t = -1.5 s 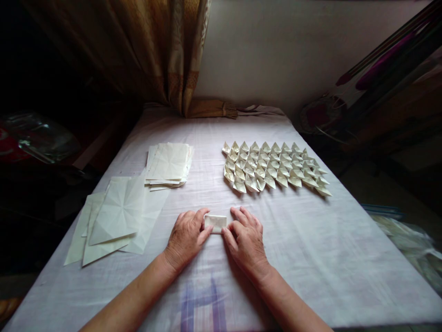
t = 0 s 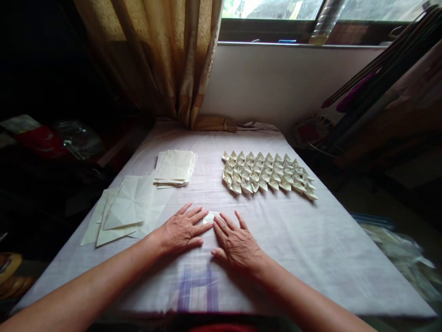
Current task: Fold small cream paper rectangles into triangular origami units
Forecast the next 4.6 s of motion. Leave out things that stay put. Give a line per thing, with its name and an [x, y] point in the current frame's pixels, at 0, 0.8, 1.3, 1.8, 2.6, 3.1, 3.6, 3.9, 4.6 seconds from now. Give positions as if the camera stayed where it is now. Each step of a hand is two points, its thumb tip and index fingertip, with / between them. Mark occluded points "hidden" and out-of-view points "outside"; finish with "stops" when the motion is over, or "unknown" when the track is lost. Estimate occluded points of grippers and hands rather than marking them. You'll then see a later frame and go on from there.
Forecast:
small cream folded paper: [211, 218] [210, 219] [218, 216] [221, 219] [209, 227] [211, 223] [216, 210] stops
left hand: [205, 242]/[213, 224] [203, 231]/[203, 226] [217, 224]/[220, 207] [217, 225]/[221, 214] [203, 240]/[208, 239] [205, 235]/[209, 236] [207, 220]/[211, 220] [210, 215]/[207, 221] [211, 212]/[206, 216]
right hand: [212, 250]/[211, 224] [219, 245]/[216, 223] [221, 242]/[218, 224] [228, 236]/[225, 221] [232, 235]/[227, 236] [226, 236]/[221, 230] [217, 220]/[215, 222] [220, 215]/[219, 223] [219, 214]/[221, 221]

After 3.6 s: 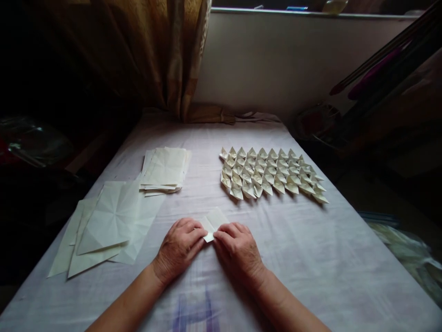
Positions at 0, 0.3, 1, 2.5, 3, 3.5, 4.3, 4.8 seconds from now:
left hand: [203, 237]/[208, 236] [207, 231]/[203, 237] [208, 226]/[203, 231] [208, 226]/[202, 232] [208, 225]/[202, 231] [208, 228]/[202, 231] [208, 228]/[203, 230] [200, 228]/[200, 229]
right hand: [215, 237]/[213, 238] [219, 231]/[218, 239] stops

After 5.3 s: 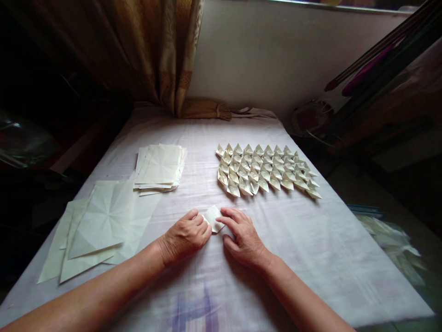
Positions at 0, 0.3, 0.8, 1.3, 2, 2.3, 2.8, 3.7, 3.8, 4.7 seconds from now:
small cream folded paper: [213, 219] [207, 223] [201, 228] [199, 228] [197, 227] [201, 226] [201, 225] [202, 228] [201, 228] [210, 225]
left hand: [207, 226]/[205, 232] [198, 231]/[203, 230] [200, 253]/[209, 240] [199, 250]/[207, 239] [202, 253]/[209, 240] [204, 252]/[210, 240] [203, 251]/[210, 241] [199, 253]/[208, 244] [197, 253]/[208, 245] [204, 235]/[205, 238]
right hand: [230, 236]/[217, 221] [217, 230]/[211, 230] [211, 234]/[211, 235] [209, 228]/[210, 230] [209, 225]/[208, 228] [212, 226]/[212, 216] [212, 227]/[213, 214] [215, 251]/[204, 238] [216, 245]/[208, 231] [217, 237]/[212, 222]

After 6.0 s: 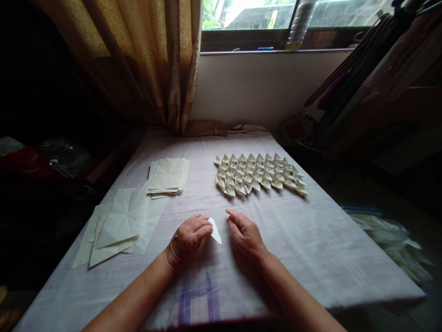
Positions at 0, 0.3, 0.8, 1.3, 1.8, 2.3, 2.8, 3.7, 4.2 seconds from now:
left hand: [205, 230]/[213, 232] [209, 225]/[216, 231] [212, 239]/[214, 227] [212, 231]/[216, 224] [214, 234]/[215, 226] [211, 229]/[213, 227] [209, 230]/[211, 230] [215, 235]/[215, 227] [213, 232]/[215, 227]
right hand: [231, 223]/[223, 211] [223, 219]/[219, 216] [230, 226]/[221, 225] [234, 227]/[224, 227] [232, 228]/[223, 226] [234, 229]/[223, 226] [230, 228]/[223, 229] stops

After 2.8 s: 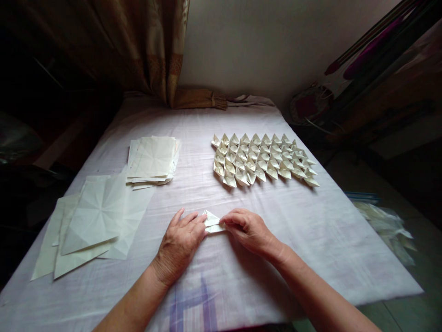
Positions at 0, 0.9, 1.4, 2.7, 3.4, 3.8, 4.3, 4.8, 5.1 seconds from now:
small cream folded paper: [213, 222] [213, 222] [212, 221] [208, 223] [207, 223] [207, 224] [211, 223] [217, 223] [219, 214]
left hand: [205, 230]/[207, 228] [211, 236]/[212, 225] [210, 231]/[211, 226] [197, 222]/[196, 223] [194, 224]/[196, 225] [192, 224]/[197, 223] [203, 245]/[209, 226] [210, 223]/[212, 218] [213, 219]/[213, 218]
right hand: [229, 225]/[220, 226] [225, 225]/[221, 228] [224, 226]/[219, 228] [221, 219]/[222, 222] [219, 218]/[221, 218] [222, 218]/[222, 219] [225, 216]/[222, 217] [229, 215]/[223, 215] [228, 216]/[227, 207]

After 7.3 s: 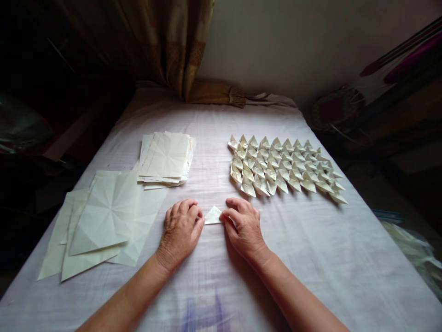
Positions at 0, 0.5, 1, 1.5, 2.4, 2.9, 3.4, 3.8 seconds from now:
left hand: [200, 218]/[200, 218] [201, 219]/[200, 220] [201, 219]/[203, 219] [213, 221]/[213, 225] [211, 221]/[209, 223] [211, 212]/[207, 212] [209, 206]/[207, 199] [208, 207]/[208, 203]
right hand: [227, 217]/[222, 219] [223, 217]/[226, 220] [231, 216]/[231, 217] [231, 221]/[228, 214] [226, 219]/[221, 218] [232, 218]/[225, 218] [213, 216]/[211, 209] [214, 220]/[209, 202]

